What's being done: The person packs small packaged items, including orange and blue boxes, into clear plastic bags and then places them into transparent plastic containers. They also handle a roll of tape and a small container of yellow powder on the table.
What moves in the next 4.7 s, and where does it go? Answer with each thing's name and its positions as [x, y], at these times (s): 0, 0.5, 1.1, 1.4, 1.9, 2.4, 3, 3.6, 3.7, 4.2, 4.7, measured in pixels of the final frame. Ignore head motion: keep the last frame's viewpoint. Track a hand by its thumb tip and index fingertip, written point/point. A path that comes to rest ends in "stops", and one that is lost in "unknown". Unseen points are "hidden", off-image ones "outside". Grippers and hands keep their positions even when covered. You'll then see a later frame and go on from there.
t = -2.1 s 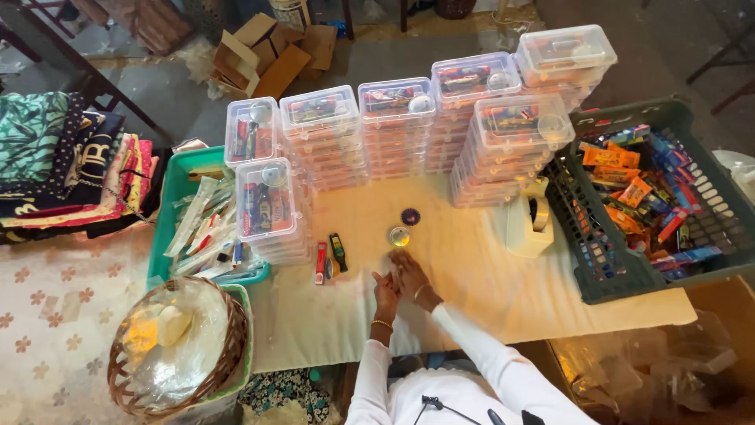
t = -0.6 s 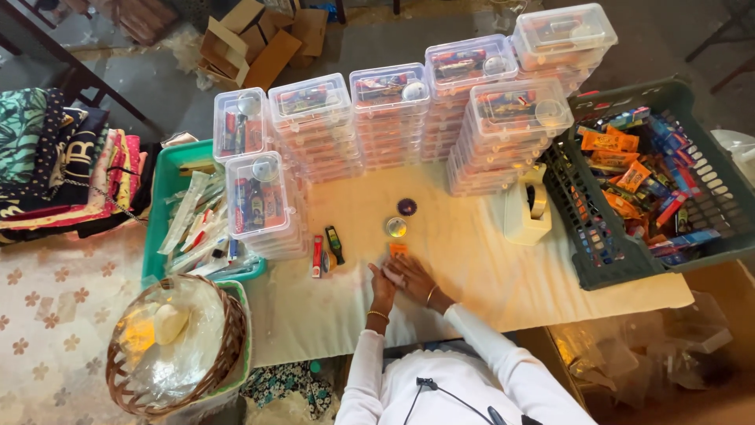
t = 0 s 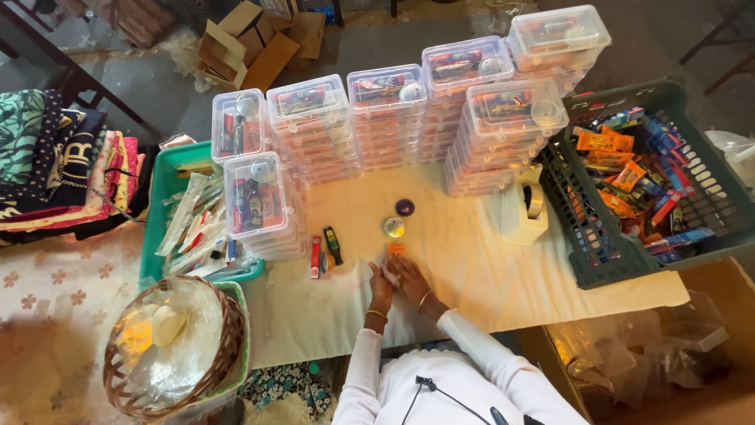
orange sachet: [395, 251] [388, 248] [375, 235] hidden hidden hidden hidden hidden hidden hidden [404, 277]
small pinkish-brown cloth: [390, 275] [424, 238] [383, 254] [384, 241] hidden hidden hidden hidden hidden hidden [406, 249]
left hand: [368, 260]/[388, 254] [382, 251]/[380, 240] [351, 247]/[371, 231] [374, 239]/[391, 227] [363, 241]/[388, 228] [365, 245]/[390, 233] [365, 247]/[394, 240] [367, 245]/[390, 235] [374, 243]/[392, 234] [361, 245]/[385, 236] [407, 257]/[411, 261]
right hand: [395, 279]/[385, 263] [425, 247]/[425, 261] [395, 253]/[393, 264] [379, 249]/[375, 234] [378, 249]/[380, 228] [382, 254]/[378, 238] [384, 247]/[379, 240] [382, 256]/[380, 248] [383, 258]/[382, 246] [379, 259]/[378, 249] [403, 242]/[406, 247]

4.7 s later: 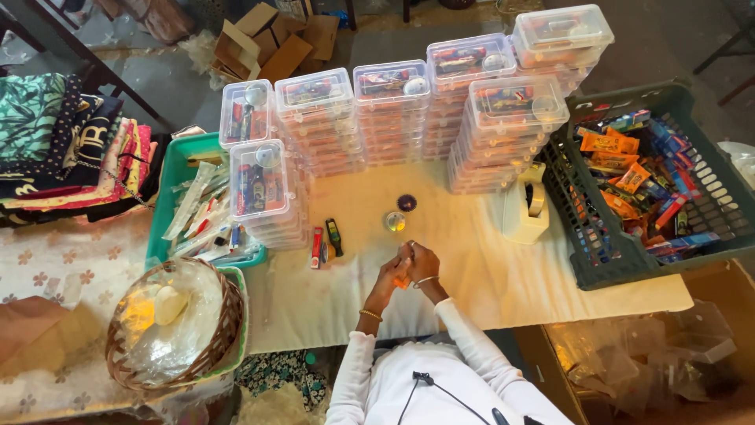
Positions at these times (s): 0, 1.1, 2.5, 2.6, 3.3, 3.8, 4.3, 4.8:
orange sachet: [402, 280] hidden [392, 262] [391, 262] [387, 269] [384, 274] hidden hidden
small pinkish-brown cloth: [406, 251] hidden [395, 257] [395, 257] [390, 257] [387, 257] [396, 261] [398, 259]
left hand: [406, 259]/[410, 263] [386, 246]/[389, 236] [382, 245]/[398, 248] [370, 246]/[378, 254] [353, 245]/[381, 240] [362, 244]/[390, 247] [369, 246]/[394, 253] [389, 246]/[396, 269]
right hand: [403, 245]/[405, 250] [396, 238]/[390, 226] [405, 244]/[405, 224] [383, 260]/[381, 243] [377, 273]/[374, 261] [388, 261]/[383, 251] [393, 258]/[390, 247] [389, 264]/[397, 248]

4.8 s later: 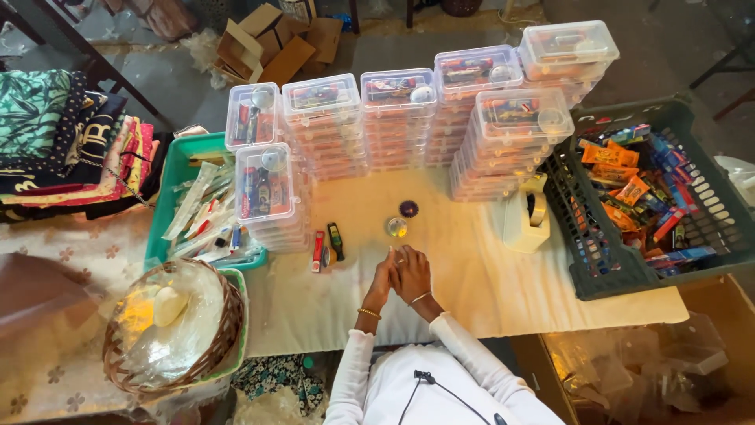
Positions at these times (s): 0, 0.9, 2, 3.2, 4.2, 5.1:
orange sachet: hidden [398, 287] [389, 269] [382, 265] hidden [399, 312]
small pinkish-brown cloth: [400, 261] [403, 257] [400, 266] [411, 259] [386, 261] [407, 285]
left hand: [390, 248]/[396, 271] [402, 257]/[406, 271] [386, 256]/[387, 255] [379, 258]/[381, 252] [373, 258]/[377, 259] [414, 291]/[414, 300]
right hand: [391, 266]/[398, 250] [399, 265]/[401, 254] [389, 266]/[403, 282] [411, 256]/[409, 246] [378, 287]/[372, 273] [407, 295]/[403, 280]

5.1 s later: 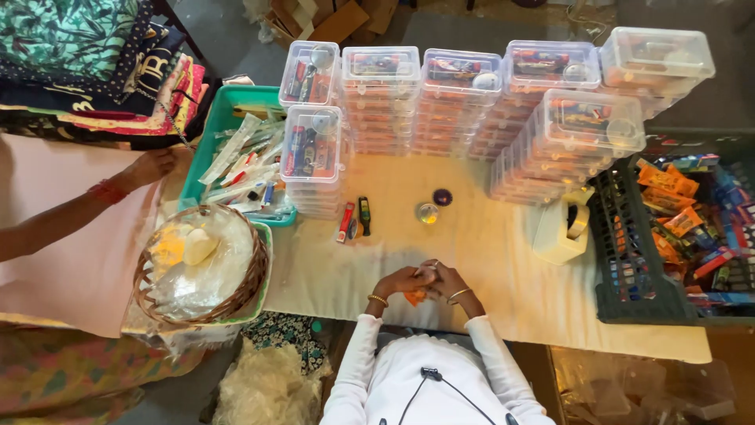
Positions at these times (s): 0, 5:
orange sachet: [414, 295] [374, 193]
small pinkish-brown cloth: [427, 270] [491, 221]
left hand: [433, 278]/[430, 287] [480, 284]/[469, 263]

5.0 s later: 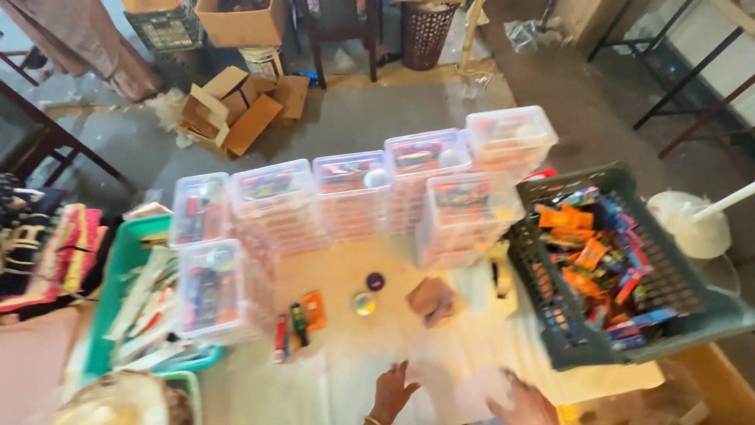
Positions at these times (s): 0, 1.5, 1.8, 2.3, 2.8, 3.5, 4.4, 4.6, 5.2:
empty clear plastic container: hidden [388, 337] [383, 339] [394, 338] [402, 339] [385, 346] [371, 357] stops
thin clear plastic bag: hidden hidden hidden [64, 311] [38, 320] outside [309, 302] [312, 315] [320, 313]
left hand: [416, 380]/[403, 356] [257, 355]/[252, 346] [122, 322]/[116, 314] [76, 313]/[59, 307] [56, 326]/[51, 325] [8, 322]/[8, 324] [274, 320]/[267, 314] [282, 318]/[278, 311] [286, 323]/[285, 323]

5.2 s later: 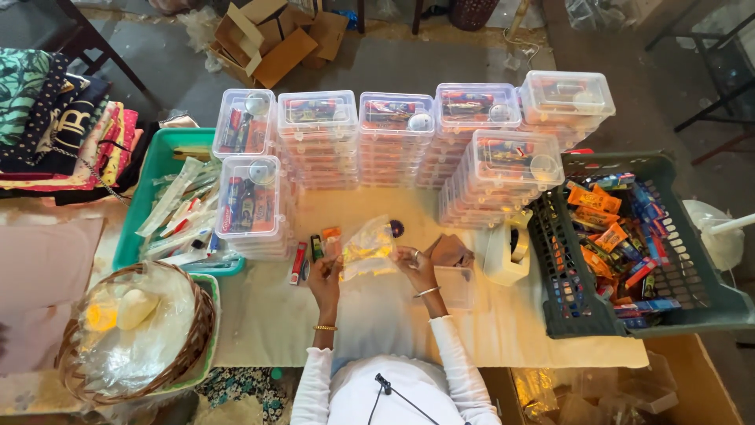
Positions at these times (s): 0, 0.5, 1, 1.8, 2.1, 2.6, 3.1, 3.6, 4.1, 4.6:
thin clear plastic bag: [369, 248] [369, 254] [373, 251] [375, 253] [361, 240] [375, 256] [377, 263] [378, 269] [392, 271] [393, 270]
left hand: [339, 258]/[336, 258] [363, 260]/[352, 259] [369, 262]/[366, 262] [368, 265]/[364, 270] [374, 271]/[372, 266] [381, 275]/[378, 273] [381, 290]/[378, 287] [380, 293]/[377, 287] [398, 313]/[395, 307] [364, 277]/[347, 265]
right hand: [397, 256]/[397, 253] [381, 266]/[386, 264] [392, 262]/[396, 256] [380, 266]/[384, 246] [378, 263]/[372, 251] [385, 263]/[382, 251] [395, 267]/[388, 253] [375, 285]/[375, 268] [396, 266]/[389, 256] [404, 257]/[385, 247]

